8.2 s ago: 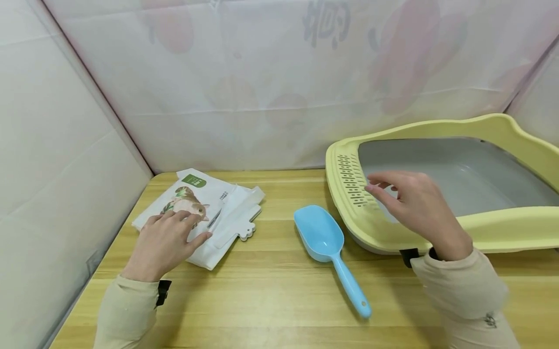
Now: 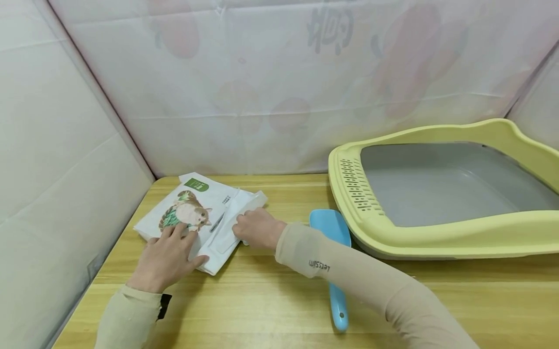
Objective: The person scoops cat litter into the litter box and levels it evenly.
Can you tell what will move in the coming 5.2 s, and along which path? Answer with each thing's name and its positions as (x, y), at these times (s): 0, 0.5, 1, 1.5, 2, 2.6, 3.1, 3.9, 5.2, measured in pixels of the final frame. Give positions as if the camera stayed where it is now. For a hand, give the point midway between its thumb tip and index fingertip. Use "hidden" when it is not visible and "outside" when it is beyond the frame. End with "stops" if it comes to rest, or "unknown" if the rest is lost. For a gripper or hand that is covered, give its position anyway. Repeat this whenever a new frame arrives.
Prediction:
left hand: (208, 252) (208, 252) (219, 257) (215, 261) (213, 260) stops
right hand: (254, 236) (252, 236) (252, 236) (252, 234) (254, 238) (258, 229) (259, 225) (263, 223) (266, 217)

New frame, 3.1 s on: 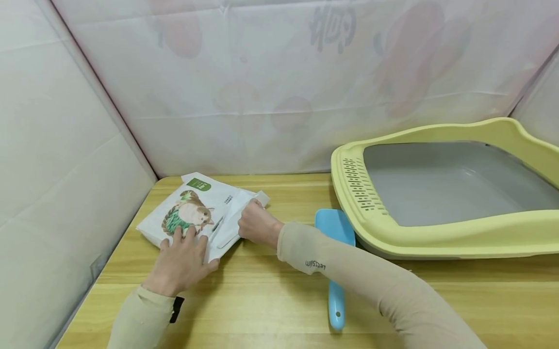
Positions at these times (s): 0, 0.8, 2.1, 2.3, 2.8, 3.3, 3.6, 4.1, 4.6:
metal bag clip: hidden hidden (241, 236) (242, 235) (253, 226) (267, 214) (271, 211) (279, 206) (285, 202)
right hand: (262, 224) (266, 222) (269, 217) (269, 216) (279, 210) (290, 200) (295, 197) (300, 196) (308, 191)

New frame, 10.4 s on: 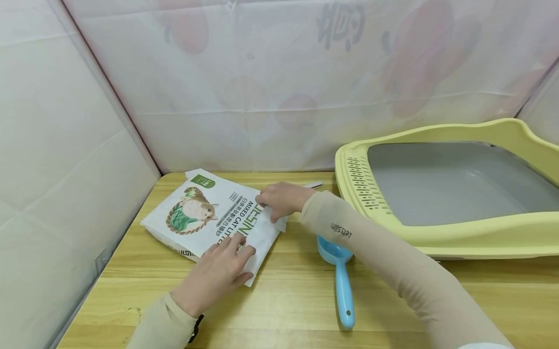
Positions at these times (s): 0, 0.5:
left hand: (258, 267) (271, 272)
right hand: (276, 216) (286, 230)

